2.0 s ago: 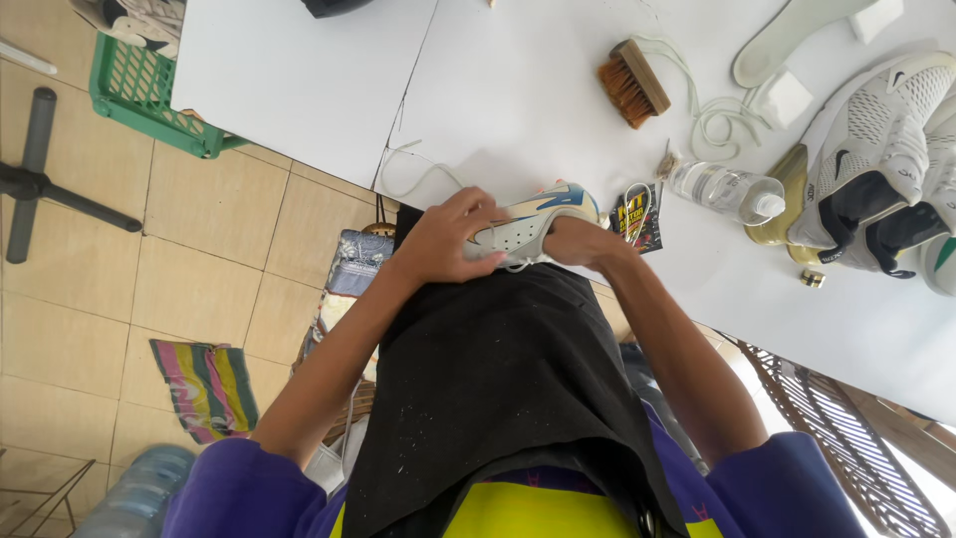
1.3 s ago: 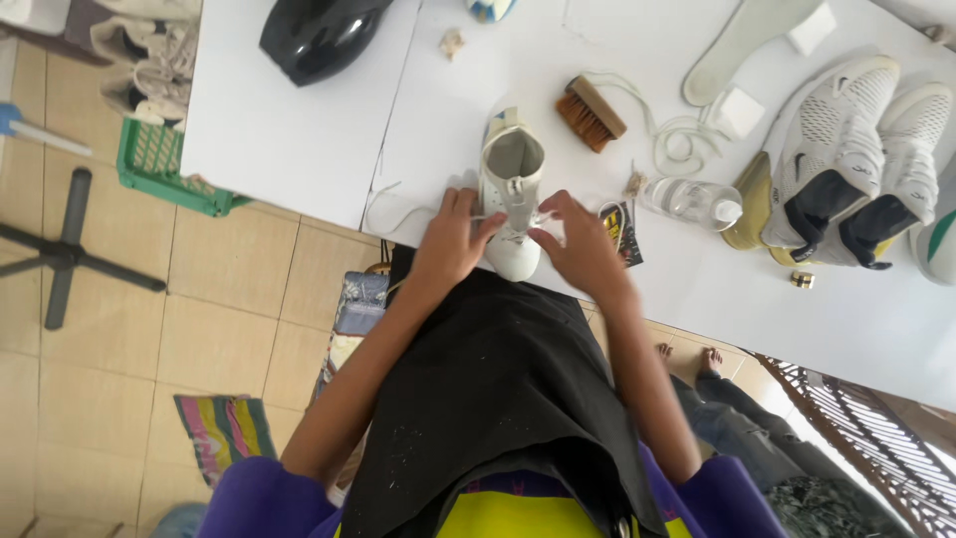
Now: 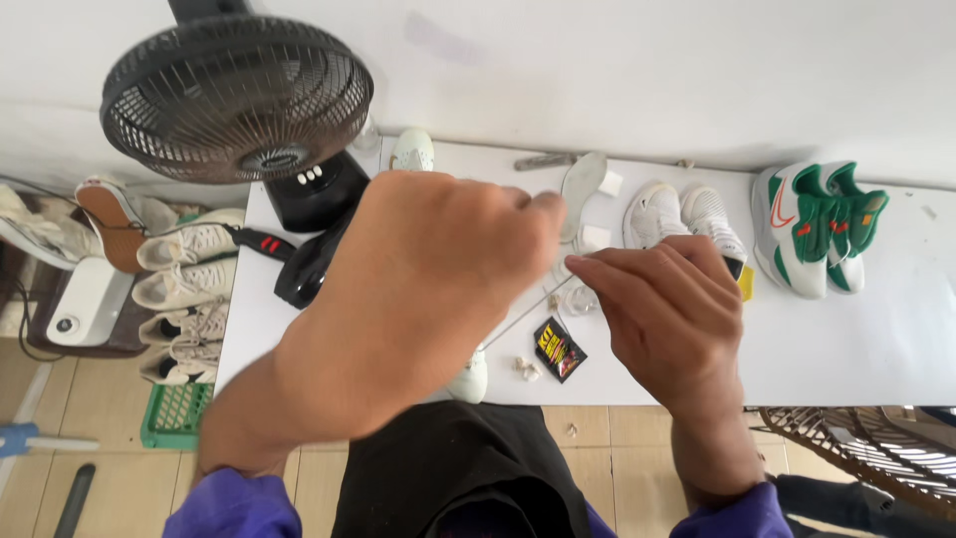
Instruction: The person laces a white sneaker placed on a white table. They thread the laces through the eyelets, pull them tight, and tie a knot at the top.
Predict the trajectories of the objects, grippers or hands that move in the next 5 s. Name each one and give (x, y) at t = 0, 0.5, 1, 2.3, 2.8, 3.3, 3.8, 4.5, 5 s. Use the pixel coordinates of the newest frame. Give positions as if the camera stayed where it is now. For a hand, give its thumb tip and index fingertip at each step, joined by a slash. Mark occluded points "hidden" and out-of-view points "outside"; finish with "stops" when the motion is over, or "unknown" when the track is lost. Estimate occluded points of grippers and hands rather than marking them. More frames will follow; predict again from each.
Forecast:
white sneaker with blue heel: (468, 377) (468, 377) (468, 377) (467, 337) (462, 343) (472, 346) (476, 348) (475, 336) (472, 329)
white shoelace: (526, 312) (533, 310) (473, 334) (490, 340) (488, 345) (499, 348) (501, 341) (500, 329) (490, 324)
left hand: (444, 243)/(484, 280) (555, 229)/(546, 210) (396, 279)/(405, 269) (497, 335)/(465, 334) (494, 346)/(460, 341) (498, 346)/(462, 346) (496, 338)/(469, 353) (484, 322)/(467, 347) (475, 314)/(461, 345)
right hand: (596, 261)/(573, 267) (616, 205)/(625, 208) (558, 253)/(553, 252) (485, 355)/(487, 355) (480, 361)/(483, 361) (501, 368)/(505, 365) (508, 350)/(508, 350) (503, 323)/(507, 326) (485, 341)/(493, 342)

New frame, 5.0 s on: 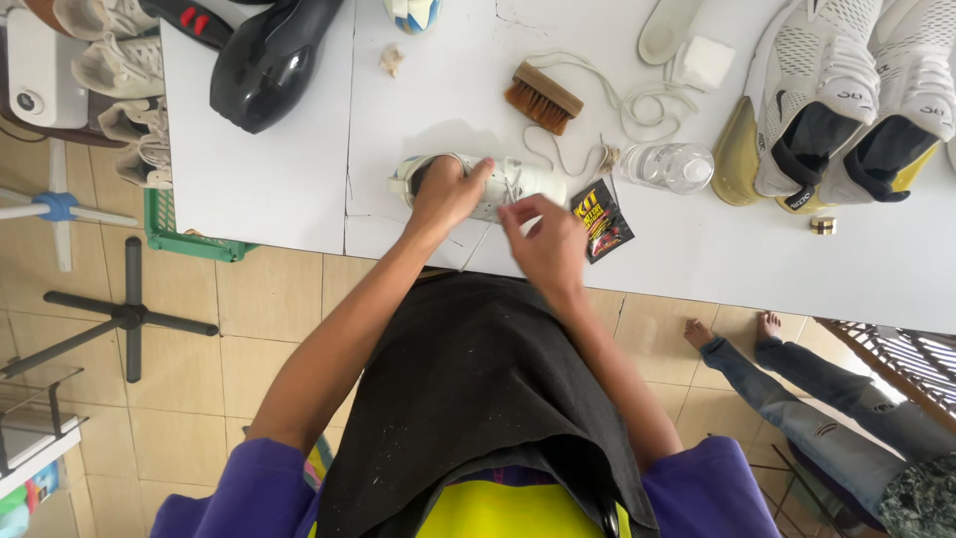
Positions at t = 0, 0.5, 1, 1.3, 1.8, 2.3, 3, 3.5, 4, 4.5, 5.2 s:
white sneaker with blue heel: (487, 188) (478, 172) (459, 165) (459, 173) (468, 183) (478, 190) outside stops
white shoelace: (508, 194) (500, 172) (486, 178) (492, 171) (491, 199) (494, 206) (467, 246) (453, 259) outside hidden hidden
left hand: (495, 165)/(473, 202) (473, 158)/(471, 186) (460, 143)/(461, 177) (471, 153)/(473, 186) (484, 154)/(470, 174) (483, 148)/(463, 166) (465, 190)/(437, 182) (412, 274)/(395, 282) (220, 393)/(260, 490) unknown
right hand: (499, 211)/(511, 212) (503, 181)/(508, 191) (490, 209)/(497, 217) (502, 180)/(508, 192) (488, 205)/(509, 217) (483, 254)/(500, 270) (481, 257)/(488, 236) (502, 265)/(500, 267) (567, 392)/(518, 412) unknown

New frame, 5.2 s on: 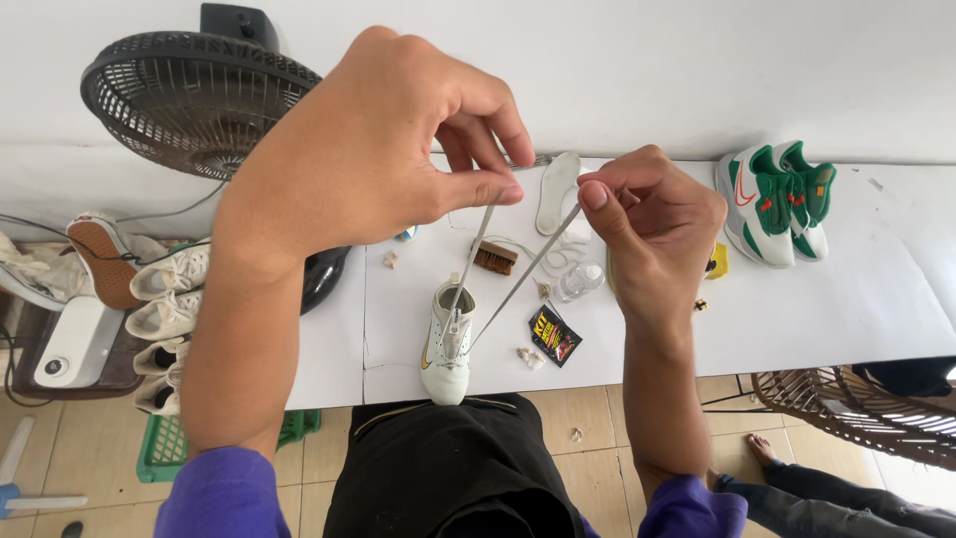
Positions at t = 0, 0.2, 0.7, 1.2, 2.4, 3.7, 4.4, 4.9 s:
white sneaker with blue heel: (447, 344) (447, 344) (447, 344) (447, 344) (447, 344) (468, 346) (459, 357) (463, 357)
white shoelace: (508, 296) (511, 298) (515, 302) (518, 300) (506, 311) (479, 365) (467, 358) (467, 356)
left hand: (531, 199)/(518, 180) (532, 196)/(527, 176) (532, 193)/(529, 180) (533, 192)/(527, 180) (499, 308)/(500, 271) (483, 337)/(467, 339) (465, 334)/(448, 340) (458, 350)/(455, 345)
right hand: (585, 180)/(589, 192) (586, 178)/(596, 196) (580, 193)/(591, 206) (597, 191)/(607, 216) (623, 206)/(625, 214) (466, 358)/(470, 362) (457, 359)/(460, 357) (452, 369)/(473, 333)

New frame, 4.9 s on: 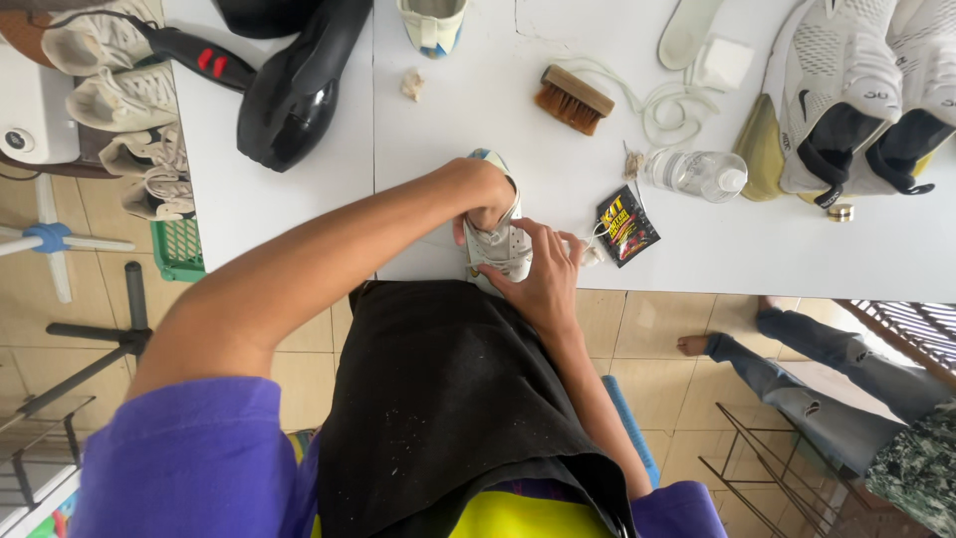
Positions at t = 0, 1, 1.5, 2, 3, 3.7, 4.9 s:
white sneaker with blue heel: (499, 236) (497, 223) (500, 237) (500, 232) (504, 230) (503, 238) (513, 249)
white shoelace: (505, 254) (552, 153) (509, 227) (498, 249) (502, 250) (501, 263) (512, 269)
left hand: (493, 223)/(490, 204) outside/(542, 66) (493, 209)/(495, 216) (490, 226)/(487, 217) (485, 225)/(494, 217) (498, 230)/(490, 218) (526, 207)/(521, 213)
right hand: (482, 266)/(518, 225) (499, 269)/(527, 227) (501, 271)/(508, 269) (493, 262)/(506, 265) (499, 261)/(503, 258) (503, 280)/(513, 284) (495, 281)/(544, 249)

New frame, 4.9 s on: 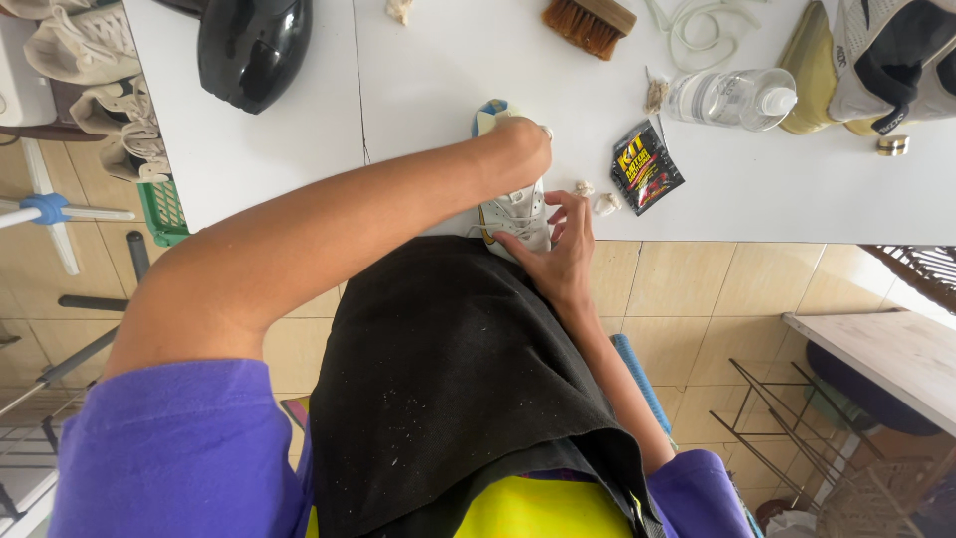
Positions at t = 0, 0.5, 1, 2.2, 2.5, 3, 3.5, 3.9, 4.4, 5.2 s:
white sneaker with blue heel: (515, 197) (528, 167) (550, 160) (545, 162) (545, 162) (539, 158) (521, 160) stops
white shoelace: (515, 221) (531, 193) (535, 191) (663, 253) (603, 216) (589, 181) (543, 182) (540, 180) stops
left hand: (529, 151)/(524, 159) (468, 157)/(480, 166) (517, 175)/(508, 173) (525, 256)/(510, 256) (505, 253)/(489, 266) (544, 143)/(507, 141) (533, 145)/(514, 156) (507, 141)/(511, 145) (504, 153)/(517, 154) (499, 151)/(517, 149)
right hand: (497, 233)/(549, 196) (526, 201)/(566, 181) (528, 200)/(527, 203) (851, 213)/(951, 207) (747, 138)/(773, 157) (620, 172)/(624, 180) (567, 166)/(580, 162) (562, 159)/(569, 154) (558, 162)/(548, 162) (556, 162)/(559, 161)

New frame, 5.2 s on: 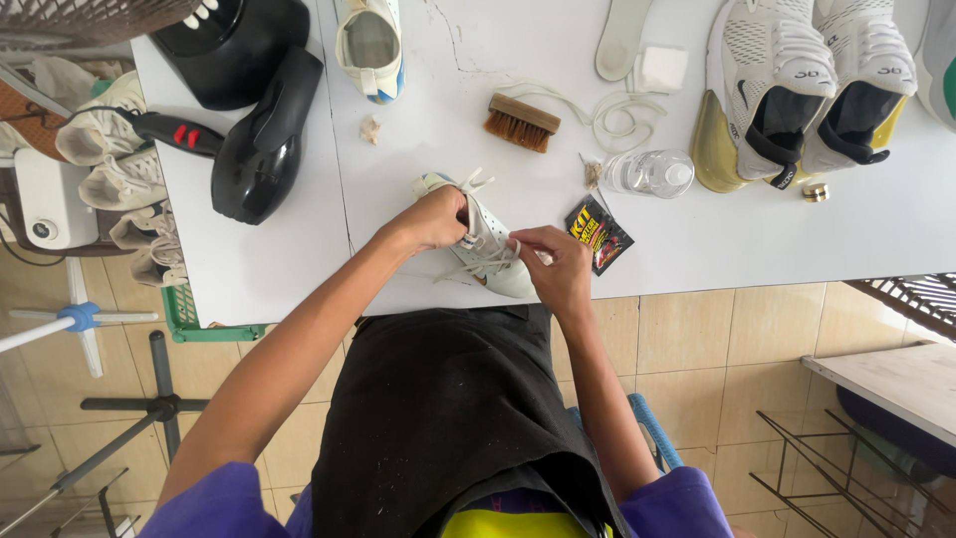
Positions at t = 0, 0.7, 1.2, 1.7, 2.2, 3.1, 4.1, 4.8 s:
white sneaker with blue heel: (478, 239) (475, 240) (475, 256) (476, 275) (480, 276) (480, 285) stops
white shoelace: (490, 257) (487, 258) (479, 271) (477, 295) (477, 295) (484, 298) (483, 296) (454, 239)
left hand: (465, 236)/(482, 233) (459, 236)/(471, 236) (455, 243)/(465, 242) (456, 266)/(468, 265) (460, 267)/(464, 260) (455, 287)/(453, 283) (458, 248)/(462, 256) (425, 153)/(413, 166)
right hand: (508, 242)/(510, 241) (504, 244)/(501, 238) (487, 273)/(494, 249) (493, 297)/(477, 259) (502, 308)/(482, 265) (493, 317)/(500, 281) (497, 305)/(509, 288) (491, 312)/(504, 275)

